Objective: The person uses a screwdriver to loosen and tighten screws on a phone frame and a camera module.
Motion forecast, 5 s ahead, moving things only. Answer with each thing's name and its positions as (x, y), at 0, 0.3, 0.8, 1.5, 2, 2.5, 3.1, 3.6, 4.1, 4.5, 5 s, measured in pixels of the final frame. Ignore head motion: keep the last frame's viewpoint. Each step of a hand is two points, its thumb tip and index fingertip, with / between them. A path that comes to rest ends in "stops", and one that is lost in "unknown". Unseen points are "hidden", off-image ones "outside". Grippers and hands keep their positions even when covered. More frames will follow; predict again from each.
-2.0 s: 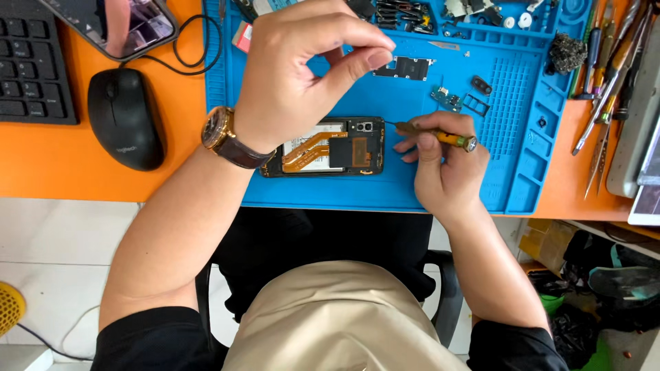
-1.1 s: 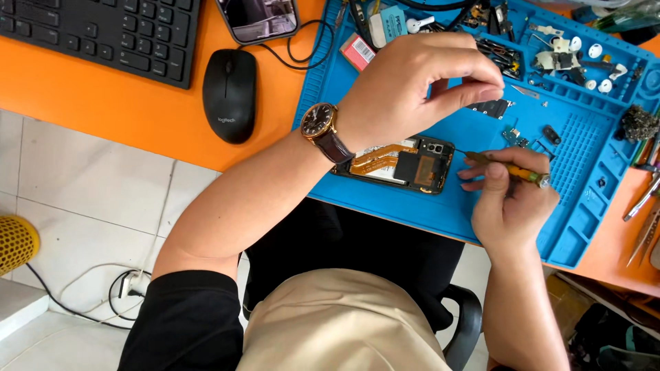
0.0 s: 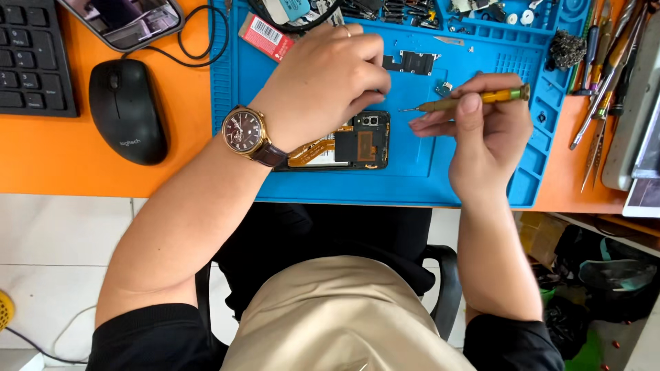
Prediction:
yellow-handled precision screwdriver: (464, 101) (466, 104) (469, 113) (469, 117) (460, 117) (435, 120) (420, 111) (405, 109) (457, 97) (431, 91) (439, 85)
left hand: (381, 93)/(373, 96) (376, 94)/(378, 80) (406, 116)/(395, 105) (405, 117)/(394, 108) (405, 128)/(401, 99) (398, 55)/(413, 41) (388, 50)/(399, 38) (380, 51)/(391, 45) (380, 41)/(394, 42) (378, 40)/(380, 47) (374, 70)/(376, 62)
right hand: (467, 96)/(462, 91) (472, 100)/(467, 96) (476, 110)/(466, 106) (475, 117)/(471, 108) (458, 115)/(457, 109) (420, 112)/(422, 113) (409, 115)/(452, 114) (398, 109)/(434, 104) (435, 91)/(439, 84) (418, 89)/(428, 82) (430, 87)/(437, 81)

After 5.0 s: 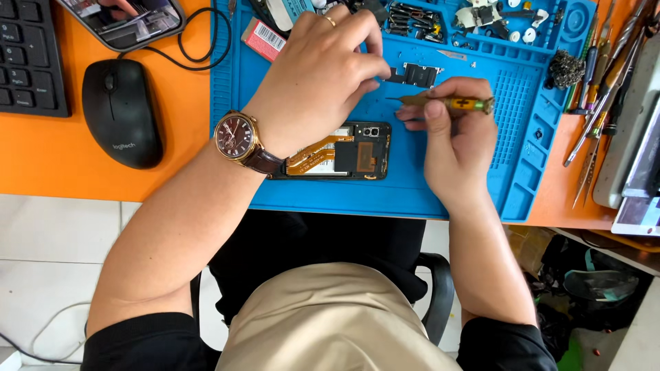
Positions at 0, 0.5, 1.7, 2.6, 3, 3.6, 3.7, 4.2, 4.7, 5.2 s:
yellow-handled precision screwdriver: (441, 102) (471, 116) (452, 133) (430, 118) (435, 126) (449, 133) (440, 124) (487, 113) (460, 114) (487, 118)
left hand: (376, 82)/(379, 75) (402, 117)/(392, 91) (413, 102)/(424, 69) (376, 34)/(402, 25) (373, 36)/(400, 27) (377, 38)/(400, 37) (378, 40)/(401, 38) (380, 18)/(406, 10) (401, 60)/(412, 50) (419, 117)/(416, 100)
right hand: (433, 103)/(439, 97) (470, 114)/(473, 105) (436, 133)/(441, 124) (378, 153)/(385, 151) (362, 156)/(407, 161) (364, 154)/(413, 168) (363, 146)/(407, 170) (468, 107)/(475, 105) (455, 109)/(459, 106) (495, 116)/(492, 111)

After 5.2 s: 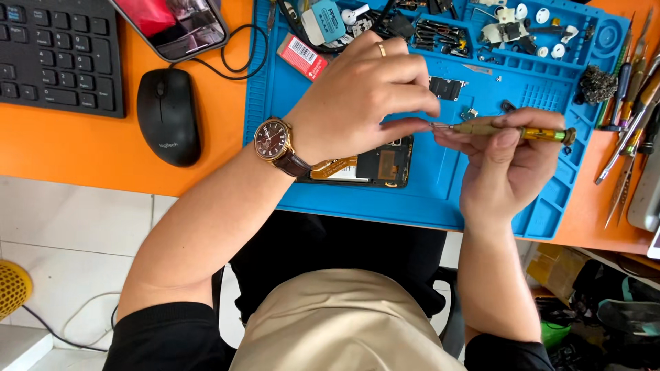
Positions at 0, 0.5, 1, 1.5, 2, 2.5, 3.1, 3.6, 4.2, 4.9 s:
yellow-handled precision screwdriver: (502, 131) (504, 137) (498, 142) (495, 139) (491, 139) (488, 139) (465, 167) (456, 183) (482, 165) (493, 167)
left hand: (435, 128)/(431, 112) (438, 127)/(422, 119) (435, 127)/(413, 123) (433, 121)/(413, 119) (433, 121)/(415, 116) (432, 122)/(415, 117) (428, 103)/(434, 87) (422, 80)/(428, 76) (413, 78)/(424, 74) (411, 81)/(416, 81)
right hand: (509, 129)/(508, 124) (501, 133)/(502, 128) (496, 141)/(504, 133) (488, 138)/(496, 130) (482, 138)/(492, 130) (480, 136)/(489, 131) (451, 159)/(456, 155) (440, 177)/(443, 172) (444, 185)/(428, 180) (413, 180)/(462, 198)

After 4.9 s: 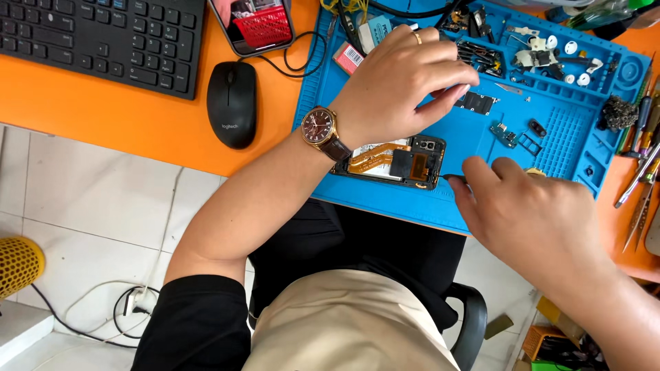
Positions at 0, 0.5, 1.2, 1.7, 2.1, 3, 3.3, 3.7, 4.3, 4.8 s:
yellow-handled precision screwdriver: (531, 173) (532, 179) (520, 179) (535, 150) (512, 123) (545, 119) (545, 122) (549, 124) (546, 128) (548, 130)
left hand: (466, 83)/(468, 85) (466, 85)/(468, 87) (467, 86)/(468, 86) (472, 67)/(485, 62) (461, 43)/(490, 23) (479, 128)/(467, 101) (484, 116)/(473, 101) (486, 115)/(473, 105) (484, 116)/(475, 108) (484, 121)/(475, 110)
right hand: (450, 181)/(497, 201) (446, 182)/(494, 210) (448, 185)/(482, 204) (507, 132)/(523, 128) (496, 111)/(498, 114) (546, 113)/(542, 108) (544, 118)/(542, 111) (551, 121)/(545, 112) (546, 124)/(541, 116) (551, 126)/(541, 119)

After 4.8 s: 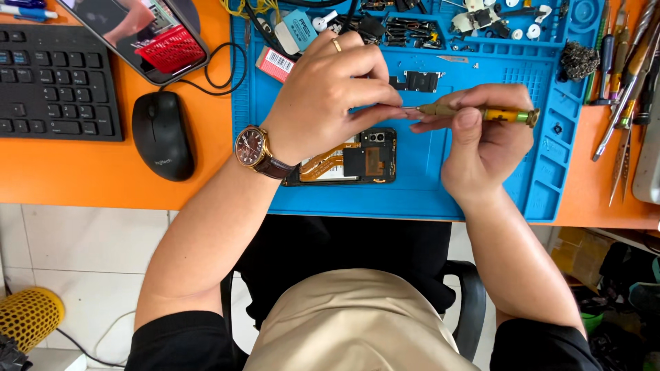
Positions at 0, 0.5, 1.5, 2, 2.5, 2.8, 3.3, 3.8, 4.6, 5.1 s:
yellow-handled precision screwdriver: (470, 112) (472, 114) (413, 192) (387, 195) (418, 166) (423, 169) (428, 166) (443, 183) (470, 151) (469, 148)
left hand: (410, 113)/(398, 102) (408, 112)/(398, 103) (402, 101)/(387, 92) (398, 94)/(385, 90) (392, 91)/(380, 87) (391, 92)/(376, 91) (392, 94)/(373, 93) (404, 107)/(389, 100) (415, 128)/(409, 119) (414, 128)/(406, 119)
right hand: (468, 111)/(465, 100) (467, 114)/(466, 102) (401, 195)/(402, 186) (372, 200)/(373, 185) (376, 190)/(404, 204) (376, 192)/(399, 198) (357, 197)/(396, 202) (418, 177)/(432, 172) (457, 155)/(459, 141) (458, 150)/(464, 139)

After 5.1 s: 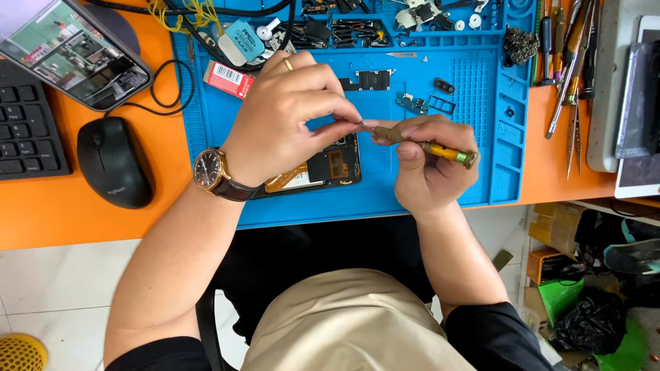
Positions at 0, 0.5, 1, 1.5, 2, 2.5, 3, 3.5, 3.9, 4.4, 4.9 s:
yellow-handled precision screwdriver: (419, 143) (404, 132) (403, 188) (426, 175) (407, 154) (409, 162) (434, 165) (428, 156) (422, 165) (457, 158) (468, 151)
opened phone with orange flex cables: (307, 169) (307, 169) (307, 169) (307, 169) (307, 169) (307, 169) (307, 169) (307, 169) (290, 163) (296, 189) (316, 157)
left hand: (367, 128)/(358, 120) (368, 141)/(364, 104) (348, 91)/(351, 70) (342, 80)/(343, 66) (328, 78)/(327, 68) (344, 84)/(344, 80) (318, 67)/(322, 60) (288, 148)/(282, 129) (266, 200)/(240, 163) (322, 182)/(306, 165) (363, 157)/(392, 143)
right hand: (407, 147)/(414, 134) (393, 133)/(400, 124) (385, 188)/(391, 179) (385, 191)/(367, 184) (383, 175)/(382, 191) (391, 184)/(384, 193) (419, 168)/(428, 160) (427, 155)/(431, 152) (420, 167)/(418, 161) (466, 161)/(466, 152) (469, 156)/(470, 148)

